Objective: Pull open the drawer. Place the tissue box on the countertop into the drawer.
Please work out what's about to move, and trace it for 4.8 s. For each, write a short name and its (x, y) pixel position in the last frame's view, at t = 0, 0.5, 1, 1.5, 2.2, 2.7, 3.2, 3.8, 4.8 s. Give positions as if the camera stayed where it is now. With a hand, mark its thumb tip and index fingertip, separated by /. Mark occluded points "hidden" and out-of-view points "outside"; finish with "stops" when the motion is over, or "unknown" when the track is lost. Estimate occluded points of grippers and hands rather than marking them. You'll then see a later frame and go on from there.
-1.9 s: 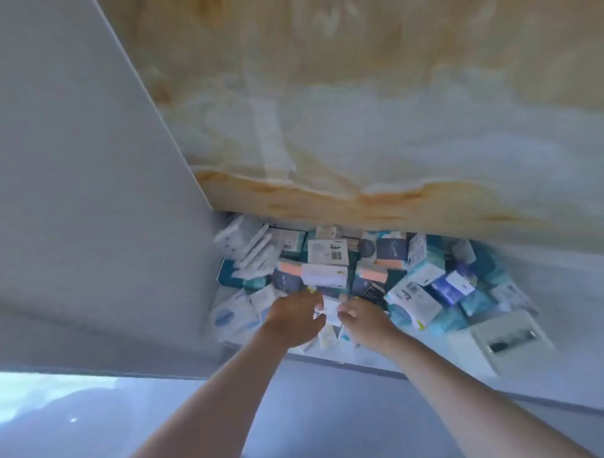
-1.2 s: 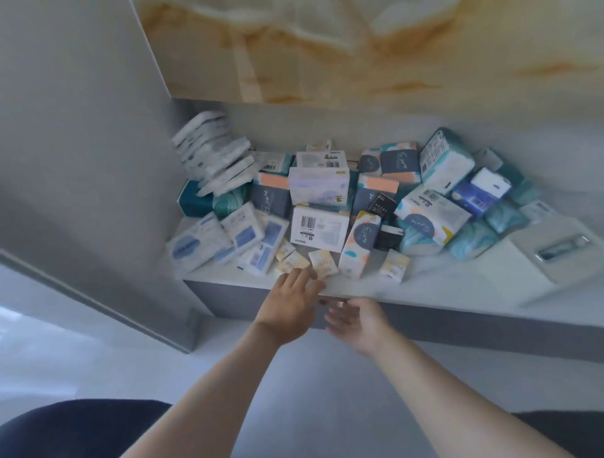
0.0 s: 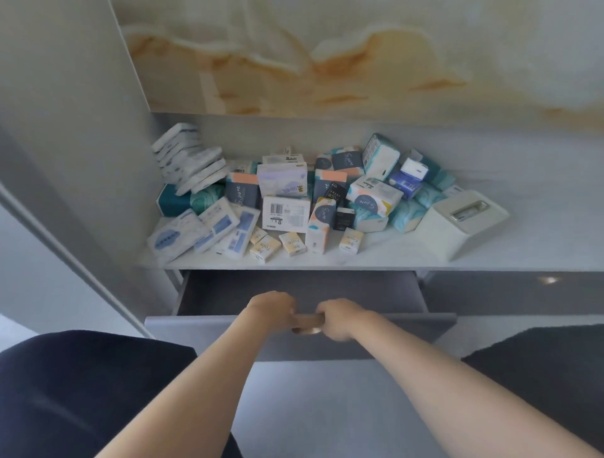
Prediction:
gray drawer: (302, 314) (293, 331) (315, 336) stops
teal tissue pack: (379, 156) (379, 156) (379, 156) (379, 156) (387, 148) (385, 138) (343, 162) (352, 166) (216, 325)
teal tissue pack: (369, 221) (369, 221) (369, 221) (369, 221) (369, 221) (369, 221) (369, 221) (378, 199) (262, 311)
white and navy patterned tissue pack: (374, 195) (374, 195) (374, 195) (374, 195) (400, 188) (387, 188) (373, 188) (371, 203) (371, 203)
left hand: (303, 320)/(292, 319) (302, 362)/(299, 357) (305, 393)/(292, 401) (352, 212)/(359, 209) (388, 153)/(399, 145) (390, 143)/(380, 129) (355, 162)/(330, 139) (353, 167)/(333, 139) (227, 299)/(213, 284)
right hand: (330, 325)/(318, 326) (330, 363)/(325, 362) (325, 387)/(328, 394) (380, 208)/(376, 200) (418, 182)/(416, 166) (395, 191)/(407, 173) (372, 204)/(382, 208) (382, 197)/(396, 182) (262, 328)/(250, 279)

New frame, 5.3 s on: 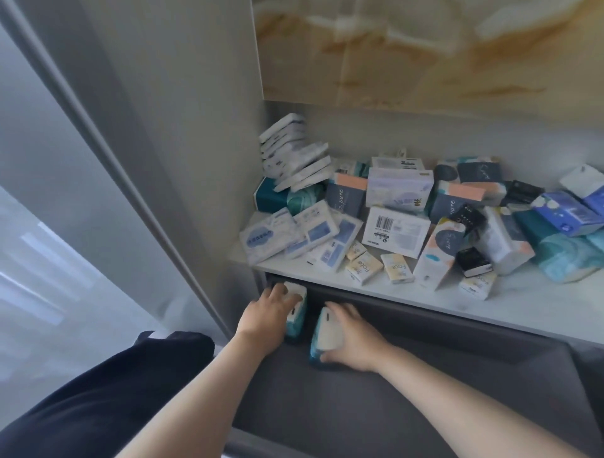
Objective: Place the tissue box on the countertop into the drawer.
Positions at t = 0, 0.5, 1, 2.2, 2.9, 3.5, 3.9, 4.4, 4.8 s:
teal tissue pack: (293, 310) (284, 301) (283, 299) stops
teal tissue pack: (326, 335) (309, 313) (306, 313) (307, 308) stops
teal tissue pack: (288, 196) (288, 196) (288, 196) (284, 190) (299, 176) (293, 160) (290, 167) (295, 165) (312, 207)
teal tissue pack: (347, 167) (347, 167) (347, 167) hidden hidden (369, 181) (364, 177) (356, 149) (382, 185)
left hand: (285, 325)/(299, 291) (274, 316)/(292, 294) (294, 311)/(294, 292) (289, 207)/(291, 168) (302, 190)/(291, 157) (292, 143)/(282, 134) (296, 153)/(285, 141) (300, 170)/(278, 144) (317, 216)/(291, 182)
right hand: (318, 359)/(327, 299) (304, 324)/(322, 301) (315, 328)/(318, 312) (290, 204)/(303, 175) (336, 193)/(340, 171) (338, 173)/(346, 160) (336, 173)/(347, 159) (360, 171)/(367, 146) (386, 190)/(398, 152)

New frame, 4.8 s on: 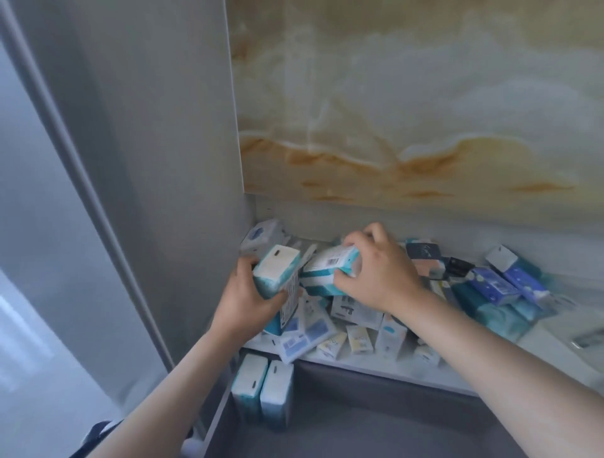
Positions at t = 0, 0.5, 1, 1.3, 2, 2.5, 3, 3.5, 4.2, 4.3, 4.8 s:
teal tissue pack: (278, 286) (290, 401) (255, 440) (246, 433) (245, 423) (236, 422) (227, 420) stops
teal tissue pack: (329, 270) outside outside (285, 454) (262, 434) (264, 434) (271, 420) stops
white tissue pack with barcode: (362, 248) (362, 248) (362, 248) (362, 248) (362, 248) (362, 248) (362, 248) (357, 247) (330, 236) (329, 237) (325, 239)
left hand: (284, 293)/(262, 264) (290, 399)/(296, 354) (244, 452)/(267, 396) (240, 448)/(238, 389) (232, 450)/(257, 375) (249, 447)/(270, 378) (312, 311)/(313, 301) (352, 250)/(355, 238) (324, 233)/(336, 219) (341, 241)/(351, 240) (371, 269)/(357, 267)
right hand: (336, 272)/(344, 242) (346, 453)/(341, 410) outside/(291, 433) outside/(286, 400) (270, 435)/(276, 429) (270, 440)/(282, 389) (343, 297)/(330, 290) (374, 259)/(371, 250) (364, 275)/(358, 248) (362, 276)/(360, 248) (364, 273)/(373, 253)

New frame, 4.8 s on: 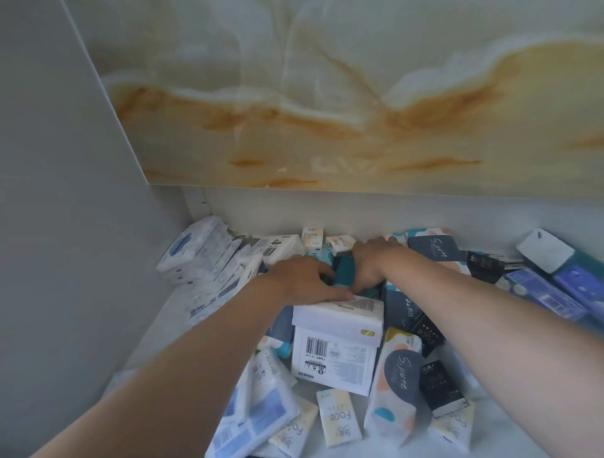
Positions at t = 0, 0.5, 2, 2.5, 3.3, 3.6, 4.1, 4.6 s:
teal tissue pack: (323, 263) (323, 259) (261, 225) (219, 294) outside outside outside outside
teal tissue pack: (346, 271) (344, 258) (332, 244) (349, 280) outside outside outside outside
left hand: (353, 294)/(334, 284) (356, 291)/(328, 239) (260, 228)/(231, 207) (218, 285)/(175, 243) outside outside outside outside
right hand: (345, 293)/(357, 256) (346, 286)/(342, 226) (322, 254)/(344, 222) (351, 312)/(367, 247) outside outside outside outside

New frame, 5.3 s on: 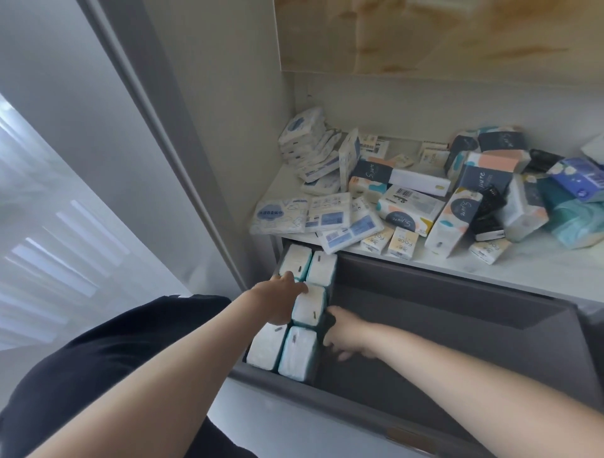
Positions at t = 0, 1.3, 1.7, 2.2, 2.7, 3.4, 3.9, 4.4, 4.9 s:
teal tissue pack: (573, 217) (581, 206) (572, 200) (568, 167) (595, 132) (576, 126) (482, 171) (381, 254) (360, 309)
teal tissue pack: outside outside outside hidden hidden (603, 167) (547, 174) (440, 226) (437, 285)
blue floral tissue pack: outside outside outside (599, 179) (553, 225) stops
blue tissue pack with white ends: (579, 178) (579, 178) (579, 178) (579, 178) (571, 180) (548, 196) stops
left hand: (281, 310)/(307, 285) (558, 216)/(594, 176) (563, 211)/(597, 191) (553, 171)/(592, 144) (584, 148)/outside (570, 137)/(598, 97) (486, 167)/(497, 123) (368, 235)/(371, 205) (362, 282)/(371, 259)
right hand: (327, 341)/(324, 308) (565, 198)/(577, 198) outside (590, 190)/outside (601, 190)/(593, 192) (580, 180)/outside (523, 187)/(544, 159) (440, 227)/(446, 206) (430, 258)/(453, 258)

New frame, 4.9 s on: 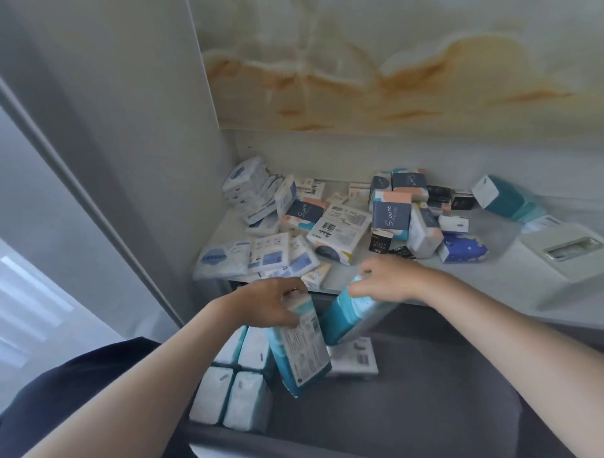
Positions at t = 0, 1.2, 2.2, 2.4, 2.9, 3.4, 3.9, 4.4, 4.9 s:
teal tissue pack: (299, 345) (294, 316) (296, 309) (296, 309) (296, 309) (296, 309) hidden hidden hidden
teal tissue pack: (354, 314) (305, 361) (291, 350) (289, 351) (290, 350) (296, 354) hidden hidden hidden
teal tissue pack: (508, 199) (508, 199) (508, 199) (508, 199) (508, 199) (508, 199) (508, 199) (504, 202) (497, 207)
white, peach and navy tissue pack: (352, 357) (349, 373) (383, 349) stops
small cream pocket tissue pack: (304, 423) (304, 423) (304, 423) (303, 425) (368, 407) (425, 390) (425, 390) hidden hidden
left hand: (297, 318)/(305, 294) (271, 339)/(296, 324) (290, 375)/(306, 315) (287, 375)/(304, 315) (289, 375)/(304, 314) (355, 280)/(352, 273) (464, 200)/(466, 190) (461, 200)/(454, 209) (453, 197)/(457, 197)
right hand: (352, 289)/(372, 287) (308, 330)/(305, 365) (335, 375)/(326, 373) (333, 427)/(303, 429) (316, 364)/(303, 327) (377, 259)/(360, 258) (490, 209)/(484, 193) (493, 207)/(492, 176) (483, 219)/(488, 179)

